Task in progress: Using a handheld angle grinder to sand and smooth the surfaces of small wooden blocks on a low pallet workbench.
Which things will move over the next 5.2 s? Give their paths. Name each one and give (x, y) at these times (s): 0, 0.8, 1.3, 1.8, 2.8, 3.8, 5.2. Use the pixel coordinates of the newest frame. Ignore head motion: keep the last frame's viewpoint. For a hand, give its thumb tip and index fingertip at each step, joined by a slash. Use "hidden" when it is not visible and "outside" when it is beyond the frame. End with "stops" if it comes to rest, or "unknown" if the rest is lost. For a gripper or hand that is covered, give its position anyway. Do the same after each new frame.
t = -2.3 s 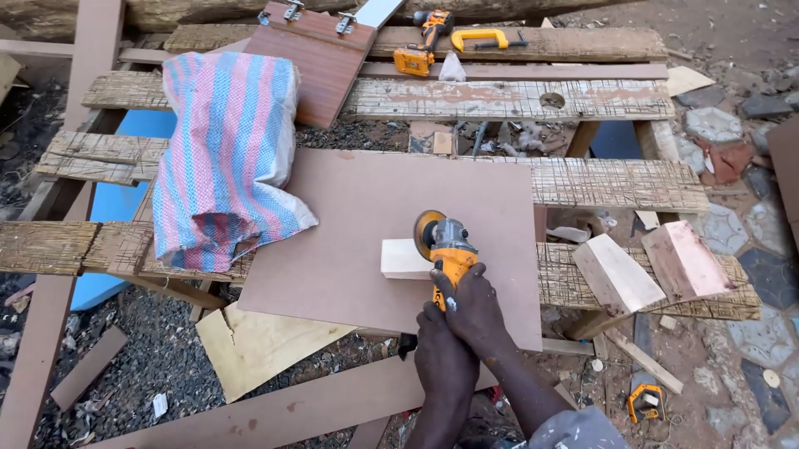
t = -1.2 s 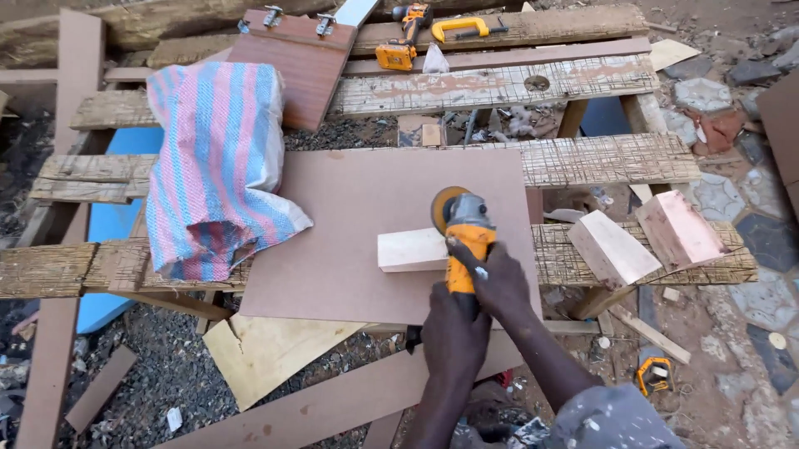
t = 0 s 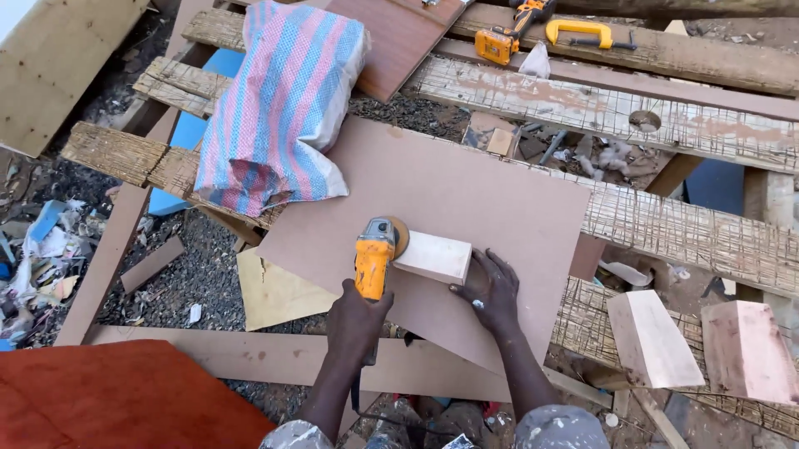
orange angle grinder: (375, 258) (434, 258) (440, 263) (414, 272) (427, 281) (364, 251) (432, 249)
left hand: (392, 295)/(360, 292) (441, 304)/(408, 288) (448, 312)/(417, 301) (426, 320)/(395, 309) (434, 332)/(406, 321) (378, 293)/(344, 281) (441, 294)/(405, 276)

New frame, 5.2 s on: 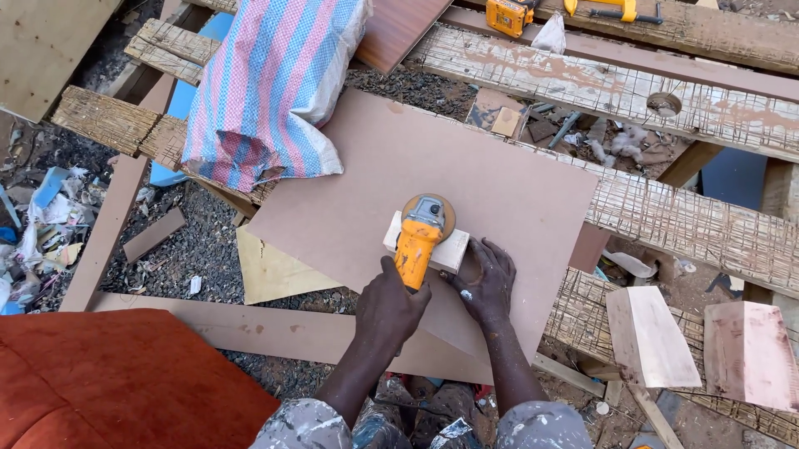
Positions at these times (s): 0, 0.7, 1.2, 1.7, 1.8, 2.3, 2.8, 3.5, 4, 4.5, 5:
orange angle grinder: (418, 239) (427, 246) (371, 227) (368, 232) (384, 239) (380, 236) (370, 236) (372, 237) (379, 242) (388, 268) (416, 277)
left hand: (423, 287)/(389, 266) (431, 287)/(401, 276) (379, 268)/(350, 254) (377, 277)/(347, 259) (392, 284)/(358, 265) (388, 281)/(356, 263) (381, 283)/(345, 264) (381, 283)/(351, 265) (389, 290)/(355, 272) (393, 318)/(366, 302) (415, 329)/(388, 310)

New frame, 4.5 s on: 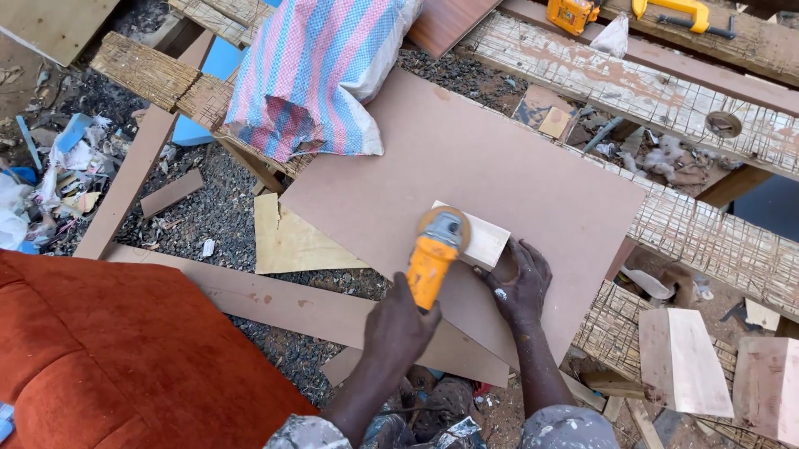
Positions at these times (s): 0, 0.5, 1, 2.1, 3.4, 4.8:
orange angle grinder: (433, 257) (463, 270) (438, 264) (418, 224) (455, 231) (441, 224)
left hand: (433, 308)/(406, 288) (457, 323)/(429, 300) (440, 316)/(404, 287) (428, 273)/(388, 250) (453, 278)/(417, 251) (442, 267)/(402, 241)

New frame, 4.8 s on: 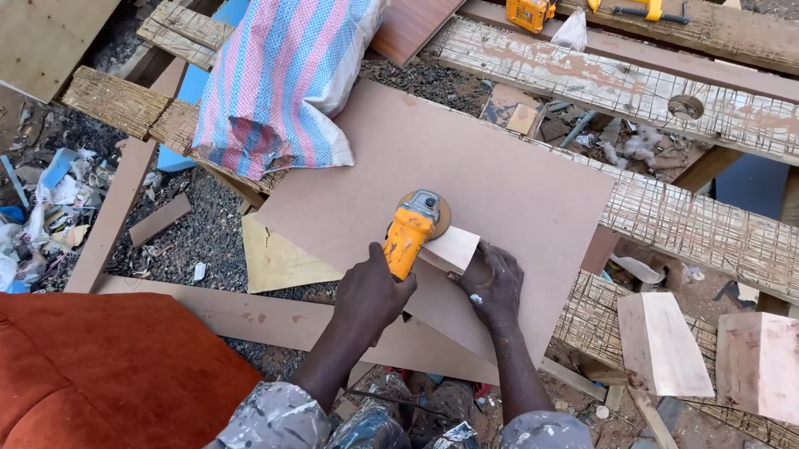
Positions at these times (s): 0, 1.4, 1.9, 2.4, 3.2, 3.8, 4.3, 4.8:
orange angle grinder: (409, 232) (412, 270) (377, 241) (387, 233) (372, 241) (440, 246) (453, 241) (449, 244)
left hand: (413, 275)/(374, 251) (408, 321)/(377, 295) (381, 291)/(344, 267) (394, 279)/(356, 257) (388, 285)/(355, 275) (443, 289)/(405, 268) (456, 280)/(418, 260) (448, 288)/(412, 265)
right hand: (459, 279)/(479, 245) (464, 278)/(482, 243) (455, 279)/(478, 245) (454, 278)/(475, 243) (464, 287)/(498, 230) (458, 280)/(482, 243) stops

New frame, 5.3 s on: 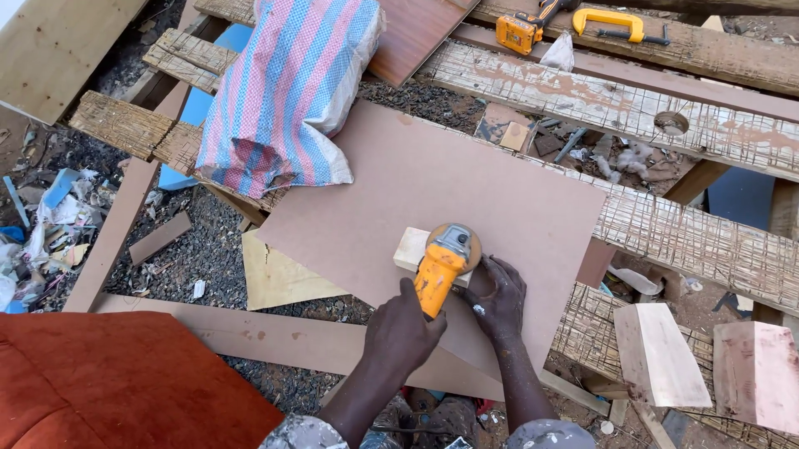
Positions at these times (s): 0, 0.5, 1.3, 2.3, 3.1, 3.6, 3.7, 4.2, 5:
orange angle grinder: (441, 268) (420, 268) (405, 262) (365, 263) (367, 260) (375, 247) (391, 248) (419, 252) (383, 265)
left hand: (439, 316)/(410, 295) (421, 319)/(392, 302) (412, 308)/(380, 293) (383, 298)/(346, 296) (382, 299)/(343, 294) (390, 282)/(349, 275) (401, 290)/(364, 273) (422, 296)/(385, 272) (391, 310)/(359, 301)

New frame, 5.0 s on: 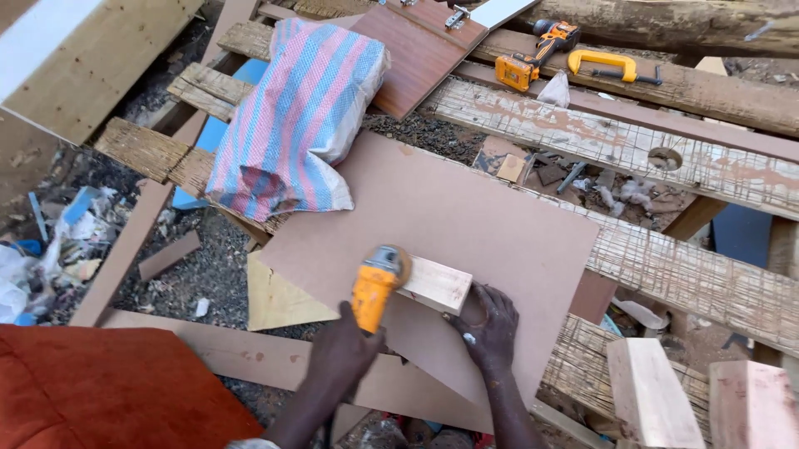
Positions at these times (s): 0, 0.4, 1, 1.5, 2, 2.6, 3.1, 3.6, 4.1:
orange angle grinder: (376, 286) (413, 305) (431, 298) (433, 291) (424, 282) (427, 285) (414, 267) (433, 301) (335, 290)
left hand: (380, 332)/(350, 320) (411, 356)/(381, 339) (430, 347)/(397, 325) (429, 338)/(400, 318) (420, 330)/(393, 310) (424, 335)/(397, 313) (421, 308)/(384, 289) (433, 347)/(403, 333) (343, 337)/(327, 335)
right hand: (445, 318)/(473, 285) (451, 315)/(474, 281) (453, 314)/(478, 281) (453, 315)/(478, 282) (447, 315)/(476, 284) (449, 316)/(476, 283) (454, 317)/(477, 285) (454, 319)/(478, 289) (446, 301)/(471, 290)

